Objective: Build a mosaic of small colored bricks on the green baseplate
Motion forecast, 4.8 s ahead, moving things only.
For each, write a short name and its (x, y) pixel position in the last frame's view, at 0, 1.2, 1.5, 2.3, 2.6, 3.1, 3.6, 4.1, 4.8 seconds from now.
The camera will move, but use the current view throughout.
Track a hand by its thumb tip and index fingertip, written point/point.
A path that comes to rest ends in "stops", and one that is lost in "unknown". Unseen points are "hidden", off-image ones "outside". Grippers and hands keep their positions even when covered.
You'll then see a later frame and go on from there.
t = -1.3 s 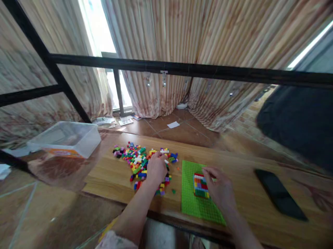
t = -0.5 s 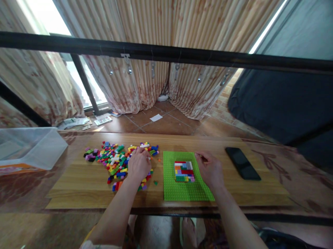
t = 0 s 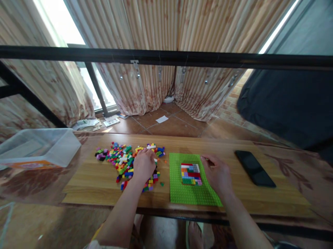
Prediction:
small gray brick: hidden hidden hidden hidden hidden (168, 162) (178, 164) (197, 158) (189, 169)
left hand: (150, 156)/(155, 157) (144, 151)/(148, 151) (147, 152)/(150, 151) (150, 153)/(154, 153) (151, 154)/(154, 153) (154, 155)/(157, 155) (178, 164)/(180, 164) (177, 163)/(177, 163) (185, 176)/(190, 178)
right hand: (202, 158)/(199, 158) (155, 171)/(152, 169) (156, 171)/(153, 168) (162, 171)/(159, 168) (160, 171)/(159, 171) (168, 163)/(165, 161) (178, 166)/(174, 160) (197, 160)/(196, 158) (192, 171)/(184, 167)

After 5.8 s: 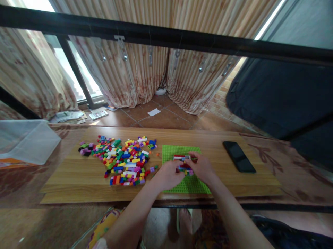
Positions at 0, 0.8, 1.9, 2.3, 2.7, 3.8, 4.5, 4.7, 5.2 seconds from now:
left hand: (182, 174)/(188, 173) (174, 162)/(176, 161) (169, 161)/(174, 159) (171, 162)/(175, 160) (171, 162)/(176, 161) (174, 165)/(179, 163) (169, 163)/(174, 160) (155, 155)/(159, 154) (143, 161)/(148, 158)
right hand: (186, 159)/(187, 154) (194, 151)/(190, 150) (184, 158)/(181, 158) (181, 160)/(179, 161) (184, 156)/(182, 158) (183, 154)/(184, 151) (179, 156)/(180, 154) (181, 154)/(181, 153) (182, 151)/(180, 151)

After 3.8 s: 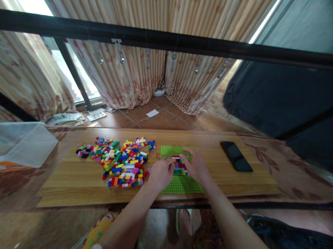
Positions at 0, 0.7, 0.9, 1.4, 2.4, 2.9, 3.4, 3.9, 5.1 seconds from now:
small black brick: hidden hidden hidden (142, 160) (157, 157) (171, 157) (180, 154) (179, 160) hidden
left hand: (172, 165)/(177, 163) (167, 164)/(172, 161) (153, 156)/(157, 155) (141, 162)/(146, 159) (159, 158)/(162, 158) (175, 158)/(174, 157) (179, 156)/(179, 156) (172, 164)/(176, 165) (175, 169)/(180, 165)
right hand: (182, 154)/(182, 151) (177, 156)/(178, 155) (179, 154)/(179, 154) (180, 152)/(178, 152) (182, 152)/(178, 151) (175, 159)/(171, 156) (184, 154)/(181, 155) (181, 161)/(179, 164) (180, 161)/(179, 161)

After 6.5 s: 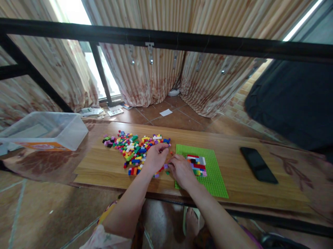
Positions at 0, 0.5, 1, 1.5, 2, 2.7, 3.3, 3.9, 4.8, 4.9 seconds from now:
small dark gray-green brick: (178, 162) (192, 156) (196, 161) (194, 161) hidden hidden hidden hidden hidden hidden
light purple brick: (166, 167) (166, 167) (166, 167) (166, 167) (166, 167) hidden hidden (166, 166) (188, 159) (188, 159)
left hand: (167, 150)/(170, 147) (176, 156)/(180, 155) (187, 165)/(193, 162) (190, 168)/(197, 164) (190, 170)/(196, 165) (182, 161)/(185, 157) (168, 151)/(171, 147) (165, 149)/(167, 146) (185, 166)/(188, 163) (185, 166)/(189, 163)
right hand: (170, 165)/(167, 166) (194, 155)/(187, 154) (200, 162)/(193, 158) (199, 162)/(192, 159) (198, 162)/(192, 152) (198, 158)/(199, 153) (198, 158)/(198, 154) (166, 168)/(164, 167) (190, 160)/(188, 160) (190, 160)/(187, 159)

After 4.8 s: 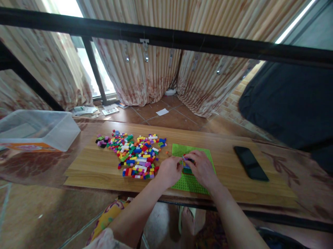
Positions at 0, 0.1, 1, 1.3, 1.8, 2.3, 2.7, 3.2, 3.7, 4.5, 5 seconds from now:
left hand: (181, 166)/(184, 163) (181, 166)/(184, 163) (182, 169)/(184, 163) (181, 170)/(184, 165) (182, 168)/(184, 161) (181, 169)/(184, 165) (169, 152)/(173, 150) (148, 141)/(152, 139) (144, 140)/(149, 138) (133, 138)/(138, 135) (146, 143)/(149, 141)
right hand: (186, 160)/(183, 160) (185, 160)/(183, 159) (185, 156)/(186, 152) (185, 156)/(185, 154) (191, 153)/(191, 153) (197, 153)/(195, 154) (195, 151)/(192, 151) (154, 181)/(153, 173) (159, 171)/(157, 171) (150, 178)/(147, 175) (158, 168)/(156, 157)

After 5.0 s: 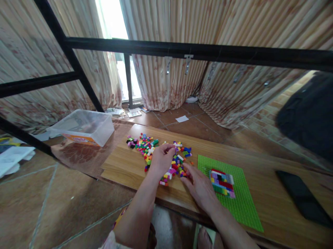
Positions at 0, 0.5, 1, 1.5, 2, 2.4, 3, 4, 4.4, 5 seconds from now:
small magenta brick: hidden (186, 171) (194, 167) (196, 161) (199, 161) (200, 164) (195, 156) (213, 178) (249, 182) (220, 178)
left hand: (175, 149)/(178, 148) (182, 154)/(185, 154) (195, 167)/(196, 171) (199, 165)/(199, 164) (201, 163)/(203, 166) (204, 161)/(203, 165) (197, 157)/(198, 155) (221, 174)/(217, 180) (212, 171)/(212, 172) (208, 174)/(213, 176)
right hand: (184, 177)/(182, 164) (188, 170)/(188, 159) (194, 170)/(193, 155) (198, 164)/(195, 162) (203, 161)/(198, 158) (204, 158)/(200, 160) (191, 167)/(186, 170) (216, 180)/(212, 182) (251, 183)/(245, 184) (222, 179)/(219, 180)

